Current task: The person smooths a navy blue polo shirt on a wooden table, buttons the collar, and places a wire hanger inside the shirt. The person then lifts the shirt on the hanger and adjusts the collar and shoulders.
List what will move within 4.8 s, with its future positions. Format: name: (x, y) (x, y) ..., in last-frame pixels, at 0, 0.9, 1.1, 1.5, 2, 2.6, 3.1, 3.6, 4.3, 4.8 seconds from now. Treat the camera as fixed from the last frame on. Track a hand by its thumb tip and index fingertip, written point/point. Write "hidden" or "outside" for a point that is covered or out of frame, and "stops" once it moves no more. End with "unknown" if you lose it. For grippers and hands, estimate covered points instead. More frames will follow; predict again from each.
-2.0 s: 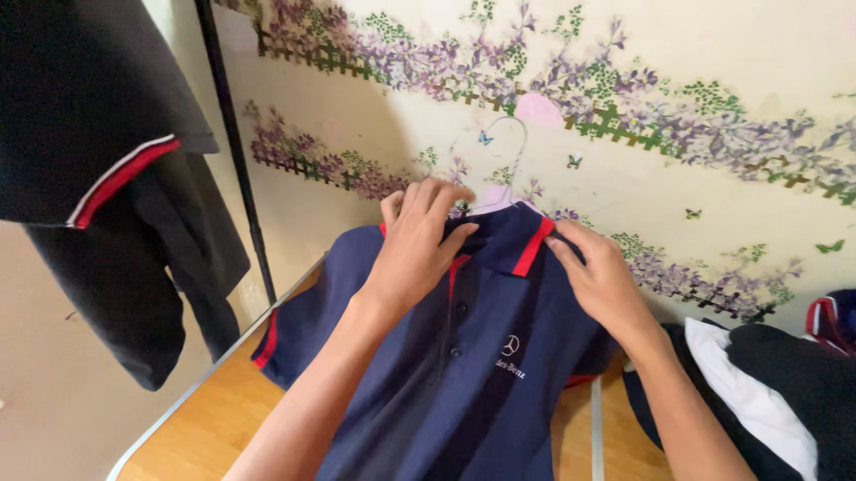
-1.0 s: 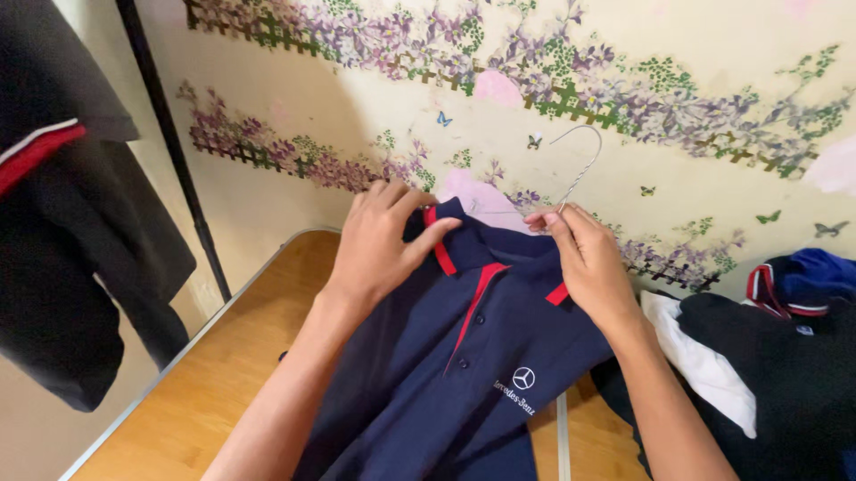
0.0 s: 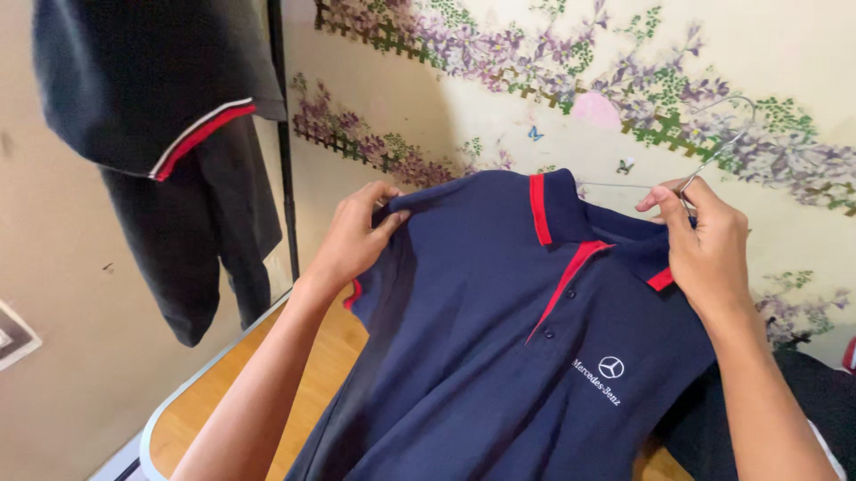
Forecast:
navy polo shirt with red trim: (522, 363) (510, 368) (536, 372) (540, 373) (482, 367) (474, 361) (489, 359) (475, 356) (399, 349) (440, 347)
wire hanger: (677, 191) (661, 201) (704, 206) (710, 206) (560, 203) (528, 185) (556, 191) (533, 185) (423, 161) (457, 164)
left hand: (408, 209)/(398, 192) (417, 235)/(410, 205) (390, 243)/(385, 229) (361, 228)/(356, 227) (462, 233)/(448, 205) (467, 207)/(469, 202) (496, 205)/(493, 196) (484, 199)/(482, 192) (405, 173)/(407, 161) (469, 164)/(461, 166)
right hand: (661, 187)/(654, 199) (657, 190)/(645, 188) (704, 193)/(688, 190) (709, 193)/(695, 182) (558, 198)/(540, 192) (551, 214)/(549, 190) (608, 246)/(605, 229) (568, 218)/(565, 199) (499, 214)/(499, 205) (558, 263)/(562, 252)

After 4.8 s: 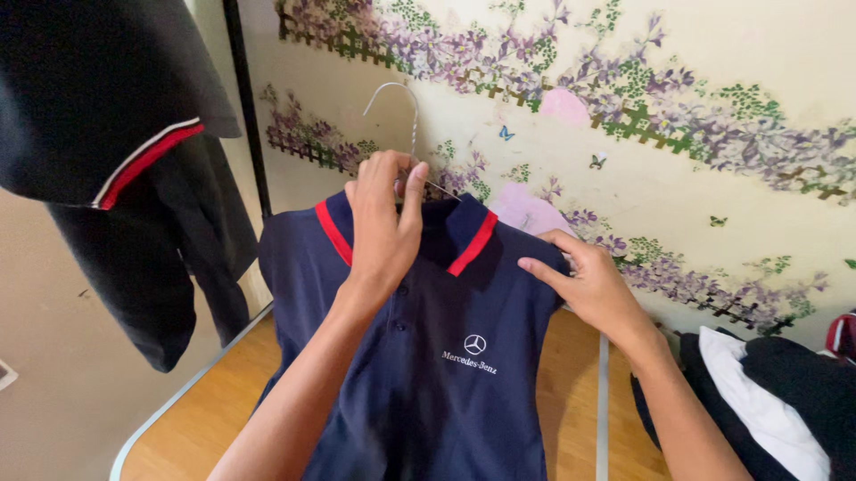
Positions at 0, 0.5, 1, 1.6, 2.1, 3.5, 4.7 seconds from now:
navy polo shirt with red trim: (408, 358) (431, 361) (439, 355) (446, 361) (441, 378) (465, 376) (532, 381)
wire hanger: (412, 171) (413, 154) (398, 139) (453, 174) (493, 199) (552, 176) (678, 177)
left hand: (423, 170)/(416, 173) (430, 152)/(421, 162) (419, 139)/(410, 146) (472, 176)/(462, 177) (502, 210)/(493, 202) (437, 200)/(425, 197) (376, 254)/(374, 254)
right hand: (525, 264)/(530, 253) (620, 320)/(631, 307) (692, 288)/(685, 295) (661, 236)/(645, 232) (526, 241)/(520, 239) (530, 255)/(564, 189) (703, 218)/(687, 217)

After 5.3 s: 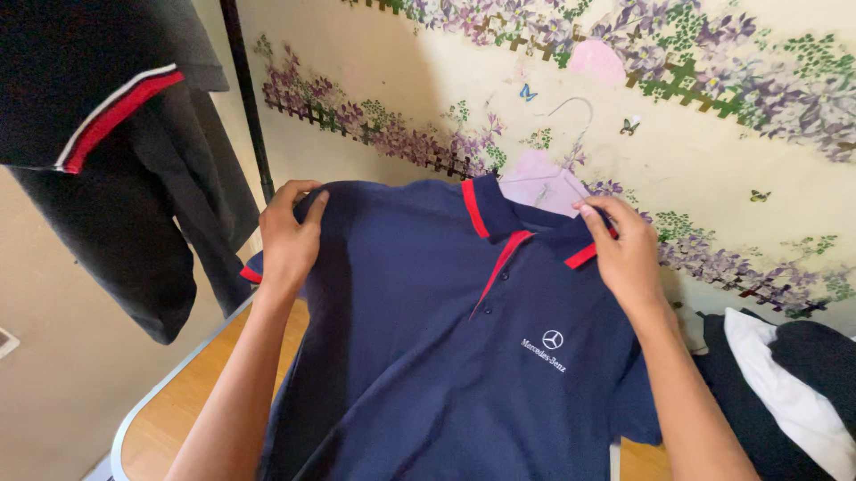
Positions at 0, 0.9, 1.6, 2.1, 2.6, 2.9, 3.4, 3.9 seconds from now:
navy polo shirt with red trim: (468, 350) (460, 374) (437, 397) (411, 394) (401, 392) (404, 390) (413, 392) (400, 407)
wire hanger: (563, 174) (504, 230) (450, 242) stops
left hand: (324, 193)/(315, 186) (424, 283)/(420, 261) (398, 315)/(387, 279) (298, 289)/(290, 256) (283, 253)/(274, 248) (295, 261)/(298, 249) (367, 285)/(338, 256) (331, 303)/(305, 275)
right hand: (586, 208)/(582, 202) (512, 270)/(525, 247) (470, 316)/(485, 283) (370, 300)/(365, 272) (366, 292)/(370, 265) (368, 290)/(375, 264) (464, 299)/(467, 280) (438, 322)/(449, 295)

